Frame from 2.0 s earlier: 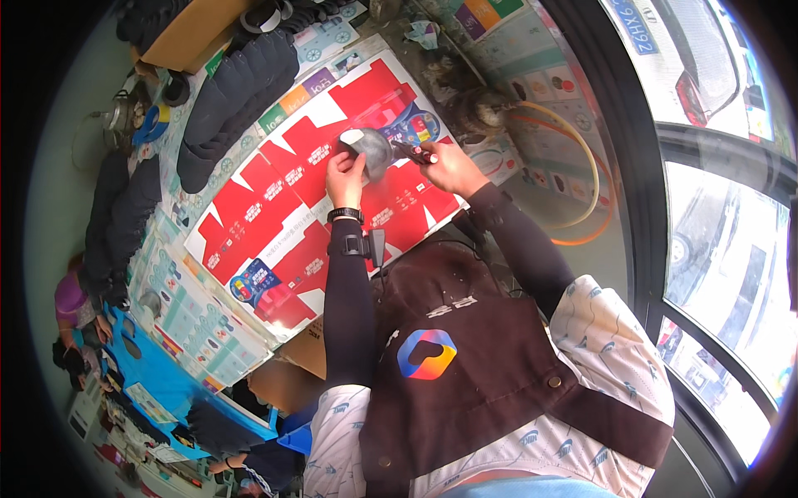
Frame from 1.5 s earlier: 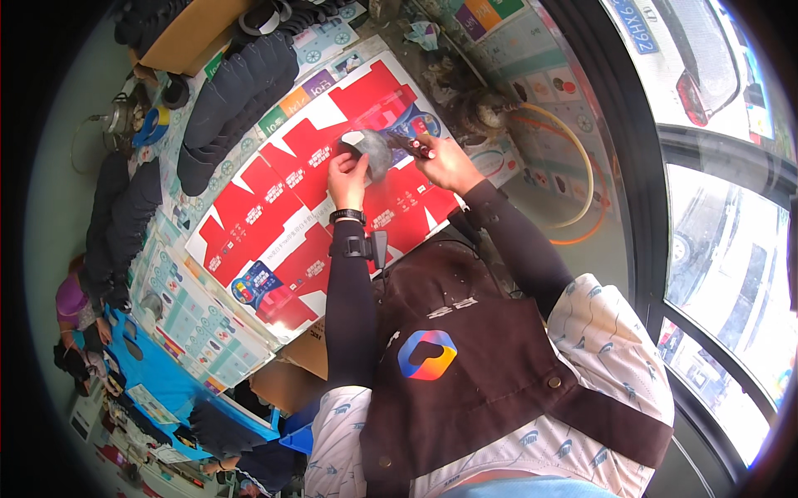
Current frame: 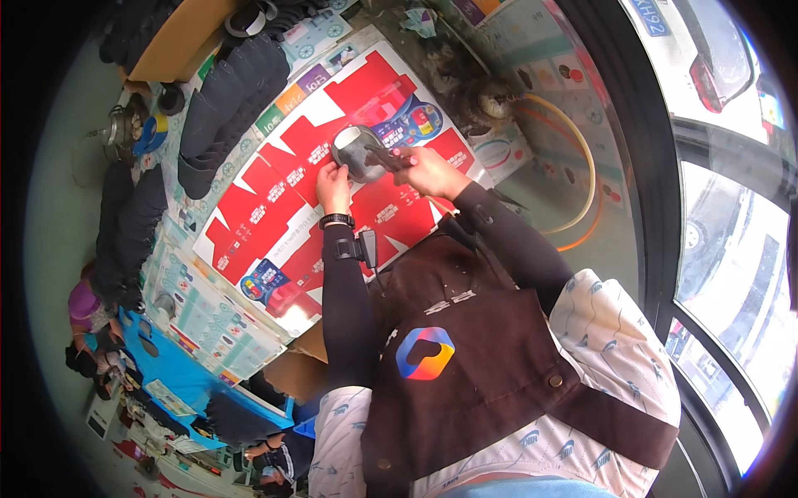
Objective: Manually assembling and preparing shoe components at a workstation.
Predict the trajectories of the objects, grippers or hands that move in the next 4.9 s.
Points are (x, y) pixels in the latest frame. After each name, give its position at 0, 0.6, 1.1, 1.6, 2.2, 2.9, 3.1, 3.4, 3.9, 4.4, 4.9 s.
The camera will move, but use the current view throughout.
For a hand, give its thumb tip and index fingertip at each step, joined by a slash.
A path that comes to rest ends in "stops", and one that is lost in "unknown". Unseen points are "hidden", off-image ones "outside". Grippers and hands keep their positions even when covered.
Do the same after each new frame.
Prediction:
spray gun with hoses: (391, 162) (374, 148) (370, 147) (372, 152) (382, 162) (398, 157) (396, 164) (461, 134) (407, 176) (359, 216) (438, 225)
dark shoe piece with white patch: (359, 153) (356, 156) (355, 158) (354, 157) (356, 154) (361, 152) (352, 157) (271, 202) (184, 321) stops
left hand: (344, 164)/(337, 161) (331, 168)/(334, 167) (326, 174)/(329, 171) (317, 177)/(320, 172) (334, 166)/(336, 167) (342, 166)/(340, 167) (340, 169)/(336, 171) (261, 229)/(262, 226) (190, 334)/(193, 332) (204, 309)/(203, 309) (230, 130)/(174, 110)
right hand: (403, 177)/(394, 166) (379, 156)/(379, 148) (383, 152)/(377, 155) (383, 159)/(379, 160) (391, 166)/(387, 165) (408, 159)/(407, 163) (412, 165)/(410, 163) (467, 155)/(452, 142) (421, 194)/(411, 179) (369, 237)/(358, 217) (441, 246)/(433, 225)

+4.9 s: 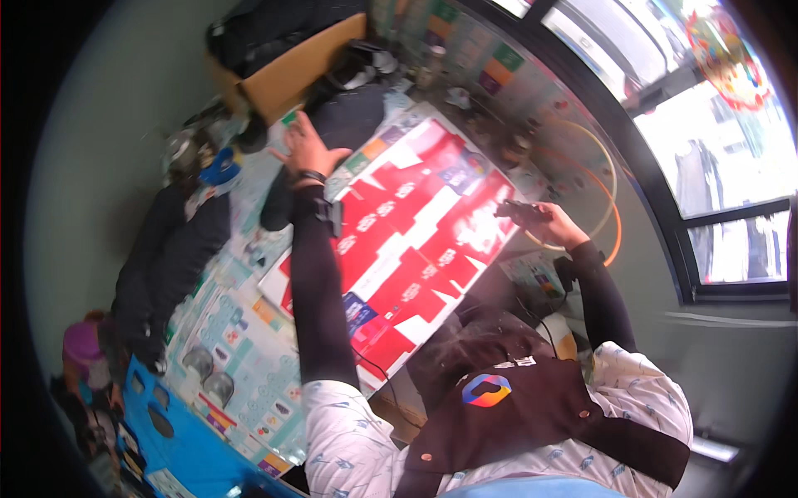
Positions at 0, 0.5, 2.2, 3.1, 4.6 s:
spray gun with hoses: (522, 212) (549, 201) (511, 212) (516, 206) (523, 218)
dark shoe piece with white patch: hidden (332, 172) (466, 224) stops
left hand: (339, 151)/(294, 116) (358, 181)/(334, 173) (461, 231)/(451, 234) (472, 222)/(458, 228) (468, 224)/(455, 229)
right hand: (529, 227)/(518, 215) (558, 216)/(554, 210) (514, 213)/(507, 211) (527, 209)/(519, 208) (529, 221)/(524, 221)

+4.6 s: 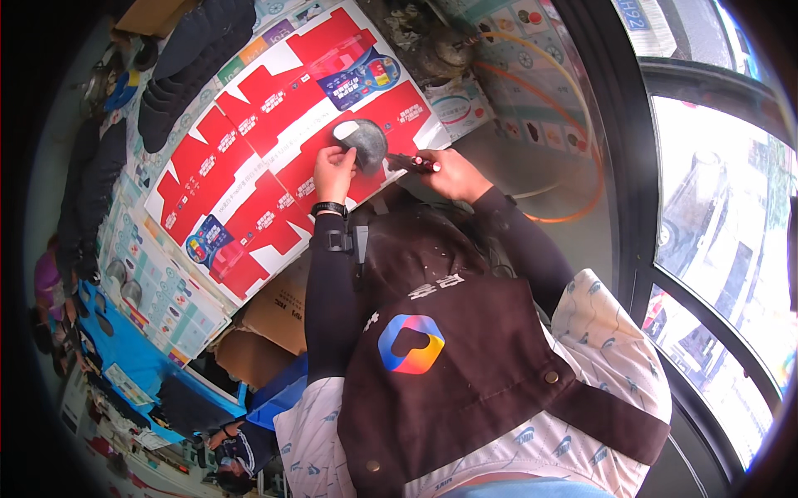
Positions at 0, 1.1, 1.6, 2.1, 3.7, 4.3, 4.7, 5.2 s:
spray gun with hoses: (415, 163) (416, 151) (411, 149) (412, 152) (374, 135) (371, 138) (373, 135) (367, 149)
left hand: (354, 148)/(342, 149) (353, 150)/(341, 150) (357, 149)/(342, 149) (358, 147)/(344, 148) (333, 163)/(331, 162) stops
right hand: (421, 171)/(418, 166) (426, 159)/(421, 154) (416, 157)/(411, 152) (420, 158)/(416, 154) (381, 150)/(382, 141) (378, 152)/(379, 144) (378, 152)/(380, 145) (375, 158)/(373, 150)

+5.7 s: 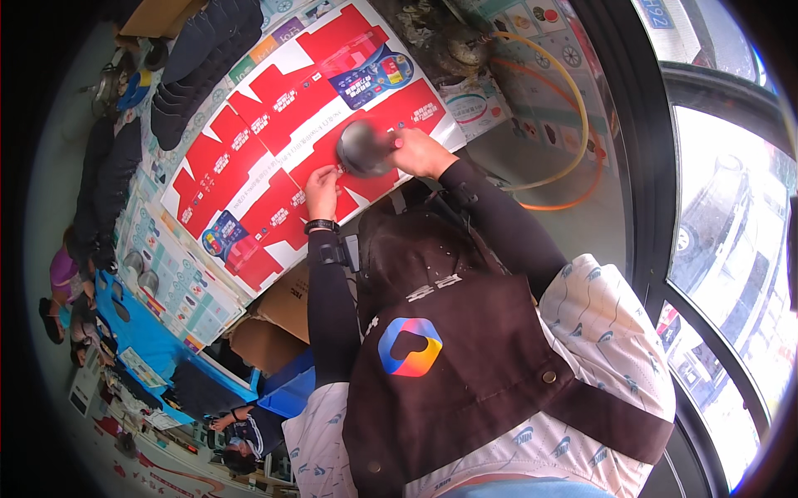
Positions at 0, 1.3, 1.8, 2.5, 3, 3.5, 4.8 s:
spray gun with hoses: (383, 144) (381, 148) (385, 156) (389, 157) (390, 156) (393, 152) (398, 153)

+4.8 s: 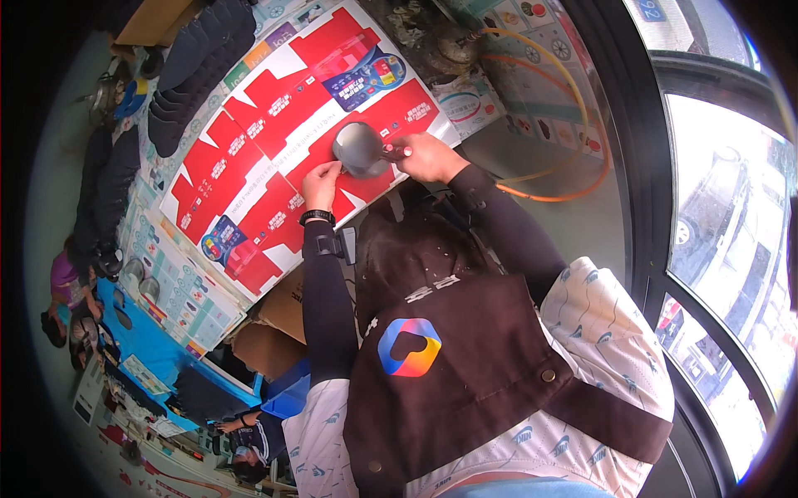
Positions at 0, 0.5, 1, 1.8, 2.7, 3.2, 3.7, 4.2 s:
spray gun with hoses: (393, 153) (391, 153) (389, 156) (396, 163) (414, 140) (413, 143) (385, 140) (425, 127)
left hand: (338, 161)/(337, 162) (337, 162)/(336, 162) (338, 162)/(337, 162) (339, 162)/(338, 162) (360, 147)/(355, 154) (359, 148)/(353, 154) (336, 165)/(339, 165) (337, 167)/(336, 170)
right hand: (400, 158)/(394, 157) (399, 156)/(393, 154) (399, 161)/(391, 158) (406, 171)/(400, 164) (424, 147)/(420, 143) (423, 147)/(420, 144) (396, 148)/(388, 141) (435, 145)/(425, 129)

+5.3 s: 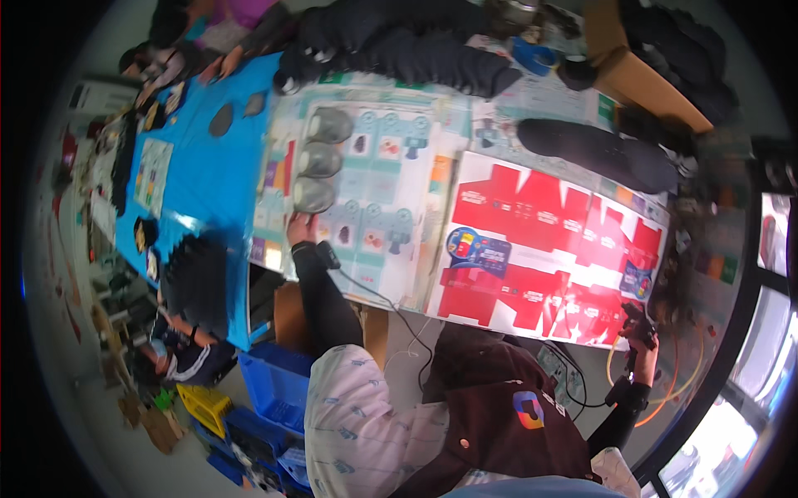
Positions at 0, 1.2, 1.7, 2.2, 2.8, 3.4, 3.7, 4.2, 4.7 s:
spray gun with hoses: (638, 326) (644, 343) (649, 343) (643, 320) (657, 307) (660, 310) (657, 317) (639, 305) (638, 301)
dark shoe piece with white patch: (313, 195) (336, 203) stops
dark shoe piece with white patch: hidden (537, 226) (589, 300) (597, 280) (615, 280) (609, 286) (603, 280) stops
left hand: (303, 211)/(299, 206) (537, 215)/(543, 212) (590, 296)/(589, 293) (597, 279)/(585, 275) (614, 280)/(601, 274) (604, 284)/(598, 280) (601, 280)/(591, 274) (595, 282)/(585, 277) (595, 283)/(586, 277)
right hand: (633, 336)/(632, 319) (638, 353)/(642, 348) (645, 356)/(647, 349) (643, 331)/(642, 322) (651, 318)/(653, 311) (654, 317)/(654, 314) (653, 327)/(652, 320) (639, 316)/(635, 308) (639, 312)/(636, 304)

